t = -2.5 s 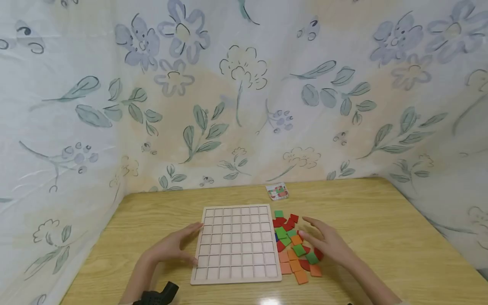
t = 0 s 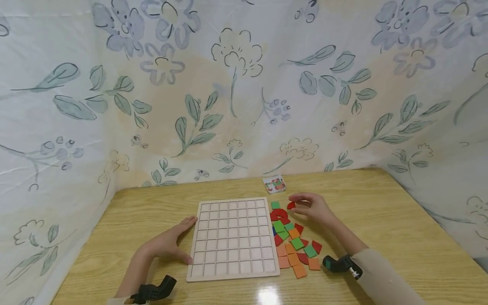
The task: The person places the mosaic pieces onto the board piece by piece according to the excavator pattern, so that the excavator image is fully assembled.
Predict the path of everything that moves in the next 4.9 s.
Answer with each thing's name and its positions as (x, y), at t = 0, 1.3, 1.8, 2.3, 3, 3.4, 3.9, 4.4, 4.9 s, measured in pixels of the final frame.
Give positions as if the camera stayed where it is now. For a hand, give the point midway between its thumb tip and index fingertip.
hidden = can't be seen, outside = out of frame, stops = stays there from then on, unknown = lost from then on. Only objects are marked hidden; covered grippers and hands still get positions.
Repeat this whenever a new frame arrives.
red quarter-circle tile: (291, 206) (232, 214) stops
right hand: (292, 204) (232, 215) (232, 216) (230, 214) (231, 213) (244, 207) (285, 211) (292, 229) (311, 254)

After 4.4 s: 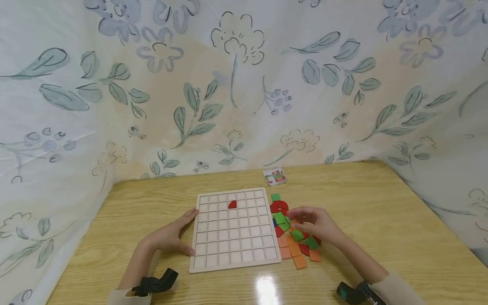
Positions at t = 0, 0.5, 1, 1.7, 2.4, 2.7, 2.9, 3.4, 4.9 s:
orange square tile: (315, 255) (315, 255) (315, 258) (316, 257) (303, 233) (279, 217) (266, 210) (244, 204) (241, 203)
right hand: (293, 222) (312, 247) (317, 258) (320, 256) (306, 233) (283, 217) (269, 210) (246, 204) (259, 197)

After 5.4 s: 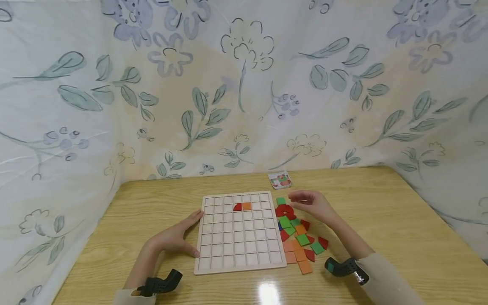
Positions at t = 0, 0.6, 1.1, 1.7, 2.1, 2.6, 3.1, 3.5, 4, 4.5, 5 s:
red quarter-circle tile: (287, 208) (287, 209) (290, 206) (292, 205) (288, 203) (260, 203) (255, 205) stops
right hand: (292, 201) (290, 208) (291, 208) (292, 206) (288, 204) (260, 205) (254, 207) (253, 207) (253, 208) (255, 206) (278, 202)

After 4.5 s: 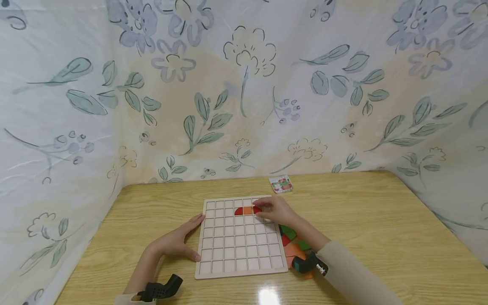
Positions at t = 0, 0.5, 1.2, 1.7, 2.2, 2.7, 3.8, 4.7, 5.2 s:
light green square tile: (303, 245) (303, 245) (303, 245) (303, 245) (303, 245) (305, 244) (307, 243) (303, 237) (280, 229)
right hand: (257, 210) (280, 206) (300, 220) (305, 232) (303, 233) (303, 243) (306, 245) (303, 237) (280, 230)

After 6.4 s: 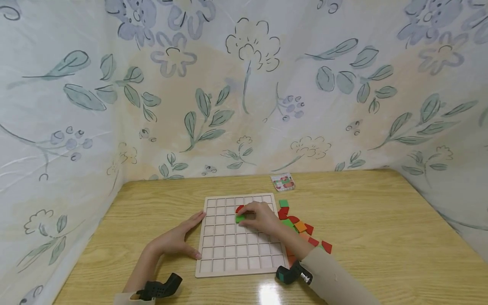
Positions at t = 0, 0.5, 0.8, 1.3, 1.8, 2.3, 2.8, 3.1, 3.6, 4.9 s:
right hand: (239, 222) (239, 222) (239, 221) (239, 219) (258, 207) (283, 198) (283, 199) (284, 202) (286, 200) (288, 198)

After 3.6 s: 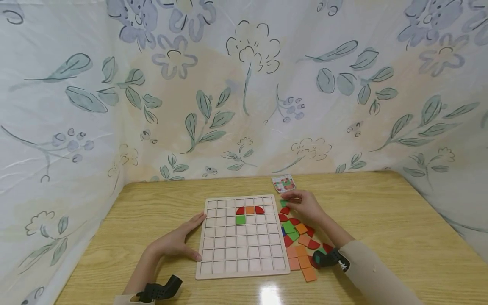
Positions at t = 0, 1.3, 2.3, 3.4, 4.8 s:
darker green square tile: (284, 203) (288, 199) (259, 214) (241, 230) (241, 229)
right hand: (286, 202) (289, 199) (259, 215) (239, 235) (259, 222)

